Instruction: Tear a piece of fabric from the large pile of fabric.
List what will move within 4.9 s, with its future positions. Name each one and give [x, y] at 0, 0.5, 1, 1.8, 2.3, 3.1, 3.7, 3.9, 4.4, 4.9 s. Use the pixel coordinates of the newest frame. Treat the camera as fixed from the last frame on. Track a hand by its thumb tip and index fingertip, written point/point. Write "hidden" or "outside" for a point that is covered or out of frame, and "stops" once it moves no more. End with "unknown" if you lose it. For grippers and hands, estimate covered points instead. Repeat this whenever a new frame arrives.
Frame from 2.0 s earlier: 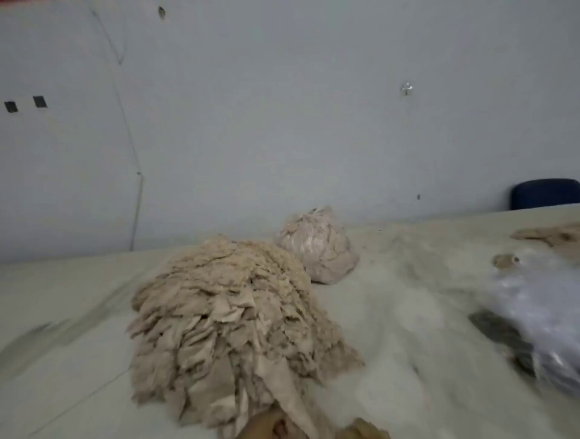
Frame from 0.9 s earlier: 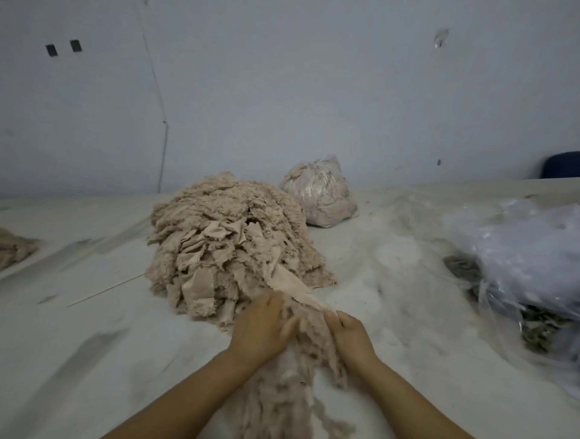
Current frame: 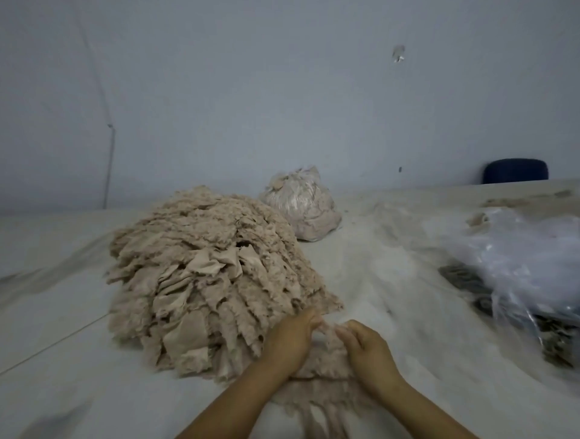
long frayed beige fabric strip: [322, 362] [314, 371] [338, 382] [326, 337] [336, 425] [316, 431] [300, 376] [290, 377] [278, 393] [284, 388]
left hand: [318, 317]/[314, 326] [294, 318]/[287, 324] [355, 337]/[346, 357] [300, 311]/[297, 303] [338, 363]/[320, 377] [343, 354]/[328, 329] [376, 409]/[378, 378] [368, 416]/[359, 365] [363, 396]/[345, 359] [355, 367]/[355, 364]
right hand: [335, 323]/[350, 343] [341, 322]/[336, 341] [376, 329]/[360, 340] [417, 301]/[412, 304] [422, 358]/[402, 362] [391, 373]/[412, 379] [388, 363]/[397, 344] [415, 353]/[410, 356] [364, 384]/[382, 380] [359, 377]/[386, 386]

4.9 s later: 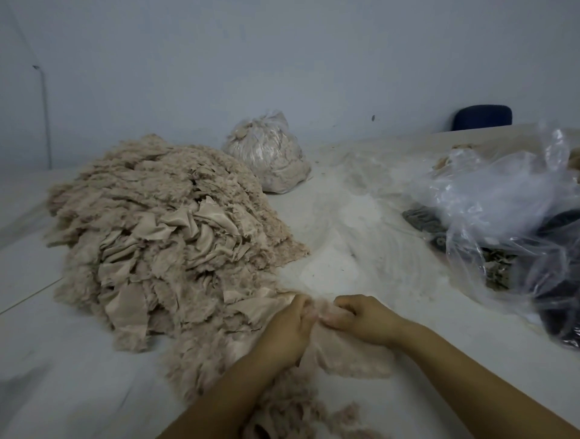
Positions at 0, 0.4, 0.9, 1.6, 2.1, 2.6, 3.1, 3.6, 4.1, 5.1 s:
long frayed beige fabric strip: [249, 330] [232, 322] [229, 324] [230, 323] [235, 325] [238, 319] [252, 314] [254, 312] [248, 312] [246, 317]
small flat beige fabric piece: hidden [347, 317] [345, 306] [338, 306] [312, 315] [328, 316] [346, 287] [343, 277] [340, 283] [342, 265]
left hand: [317, 306]/[318, 304] [308, 287]/[307, 302] [306, 290]/[298, 304] [306, 290]/[305, 308] [288, 273]/[301, 280] [298, 267]/[310, 281] [325, 291]/[324, 291] [342, 304]/[333, 306] [318, 312]/[305, 325] [322, 300]/[325, 301]
right hand: [320, 314]/[345, 319] [349, 282]/[361, 296] [343, 274]/[336, 279] [346, 274]/[339, 276] [301, 299]/[290, 302] [323, 289]/[314, 287] [369, 263]/[380, 259] [344, 289]/[339, 270] [345, 290]/[336, 272] [322, 280]/[334, 261]

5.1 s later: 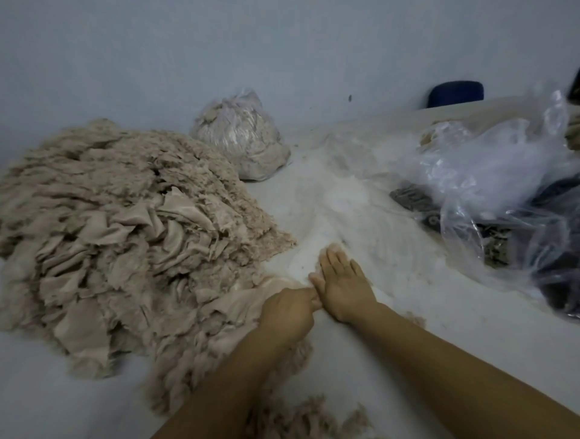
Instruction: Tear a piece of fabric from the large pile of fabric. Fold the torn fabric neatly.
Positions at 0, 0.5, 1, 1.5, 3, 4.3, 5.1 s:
long frayed beige fabric strip: [231, 321] [227, 325] [233, 327] [231, 326] [208, 348] [239, 368] [237, 345]
small flat beige fabric piece: [333, 253] hidden hidden hidden [334, 281] [348, 285] [348, 285]
left hand: [315, 295]/[318, 294] [312, 324]/[297, 339] [336, 303]/[327, 313] [320, 328]/[304, 342] [315, 280]/[321, 275] [293, 305]/[284, 317] [296, 282]/[297, 294]
right hand: [313, 272]/[324, 249] [306, 277]/[315, 253] [310, 259]/[328, 238] [297, 267]/[319, 241] [334, 277]/[321, 265] [289, 313]/[288, 305] [289, 306]/[314, 314]

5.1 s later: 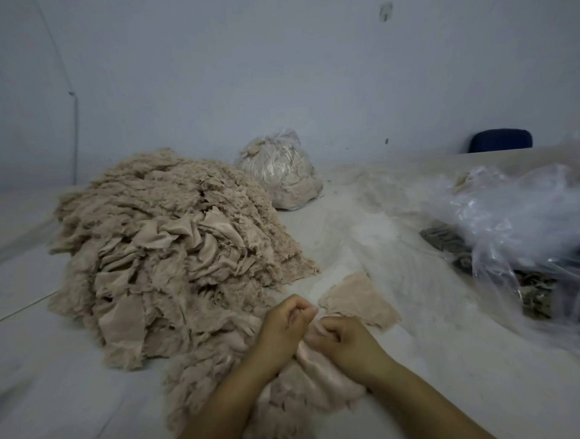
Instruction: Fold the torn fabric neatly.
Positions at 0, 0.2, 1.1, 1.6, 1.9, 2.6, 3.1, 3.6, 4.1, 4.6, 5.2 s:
long frayed beige fabric strip: [249, 353] [230, 355] [200, 379] [200, 379] [200, 379] [200, 379] [211, 390] [221, 400] [232, 410] [234, 390] [275, 376]
small rectangular beige fabric piece: [326, 373] [327, 350] [289, 308] [324, 332] [321, 337] [320, 309] [348, 286] [352, 303] [359, 301] stops
left hand: [314, 305]/[313, 317] [316, 321]/[311, 341] [276, 290]/[287, 292] [292, 297]/[293, 321] [289, 295]/[293, 316] [321, 307]/[324, 301] [332, 265]/[329, 261] [335, 280]/[331, 287] [243, 408]/[254, 379] [256, 333]/[252, 343] [293, 323]/[286, 321]
right hand: [304, 328]/[329, 340] [339, 299]/[353, 320] [317, 320]/[308, 352] [324, 308]/[317, 311] [329, 318]/[319, 322] [329, 315]/[334, 309] [376, 285]/[381, 281] [380, 294]/[379, 282] [299, 420]/[289, 390] [280, 377]/[289, 357] [296, 318]/[306, 329]

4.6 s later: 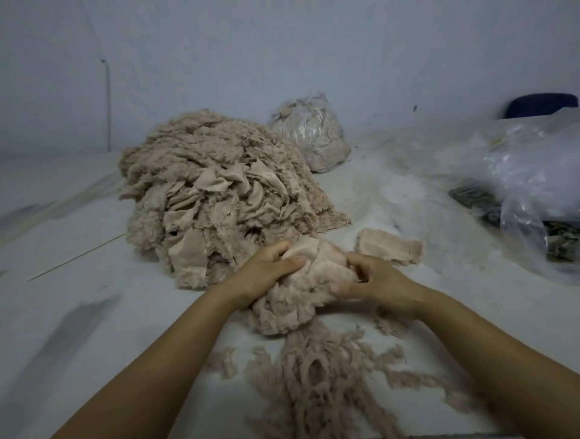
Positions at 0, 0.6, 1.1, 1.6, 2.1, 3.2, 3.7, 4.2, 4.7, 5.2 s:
long frayed beige fabric strip: [299, 285] [332, 276] [348, 268] [329, 271] [339, 284] [368, 265] stops
ragged beige fabric piece: hidden hidden [357, 275] [369, 261] [379, 258] [361, 251] [340, 239] [352, 240] [351, 254] [348, 260]
left hand: [305, 258]/[300, 267] [335, 255]/[329, 251] [345, 240]/[349, 243] [328, 234]/[328, 251] [354, 234]/[336, 245] [360, 221]/[363, 232] [325, 208]/[324, 217] [346, 212]/[343, 223] [353, 235]/[358, 235] [356, 228]/[356, 238]
right hand: [328, 289]/[333, 277] [340, 247]/[346, 260] [352, 248]/[372, 260] [378, 229]/[377, 240] [392, 221]/[385, 236] [344, 273]/[342, 269] [355, 291]/[355, 282] [358, 267]/[353, 269] [362, 244]/[350, 251] [367, 238]/[366, 248]

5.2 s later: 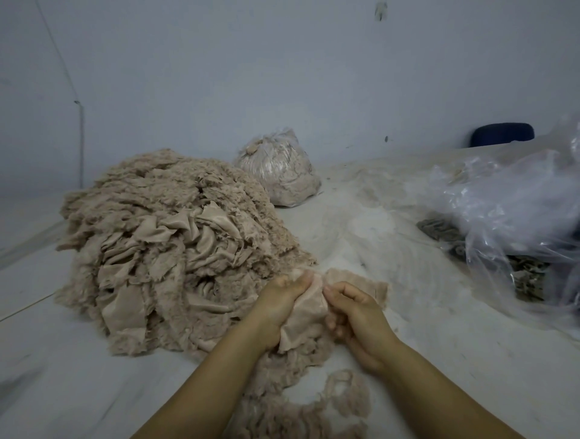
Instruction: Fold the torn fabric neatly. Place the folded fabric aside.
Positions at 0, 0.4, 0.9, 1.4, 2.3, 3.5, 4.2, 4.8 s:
ragged beige fabric piece: [304, 312] [307, 306] [300, 311] [300, 305] [307, 313] [324, 294] [337, 282] [319, 266]
left hand: [313, 275]/[316, 284] [293, 265]/[300, 270] [278, 274]/[275, 266] [297, 266]/[305, 271] [295, 251]/[306, 282] [299, 241]/[313, 259] [352, 325]/[349, 352] [343, 326]/[339, 349]
right hand: [322, 288]/[322, 299] [326, 293]/[325, 292] [313, 316]/[324, 318] [308, 313]/[319, 327] [336, 275]/[322, 291] [325, 283]/[318, 302] [357, 276]/[344, 273] [335, 266]/[328, 260]

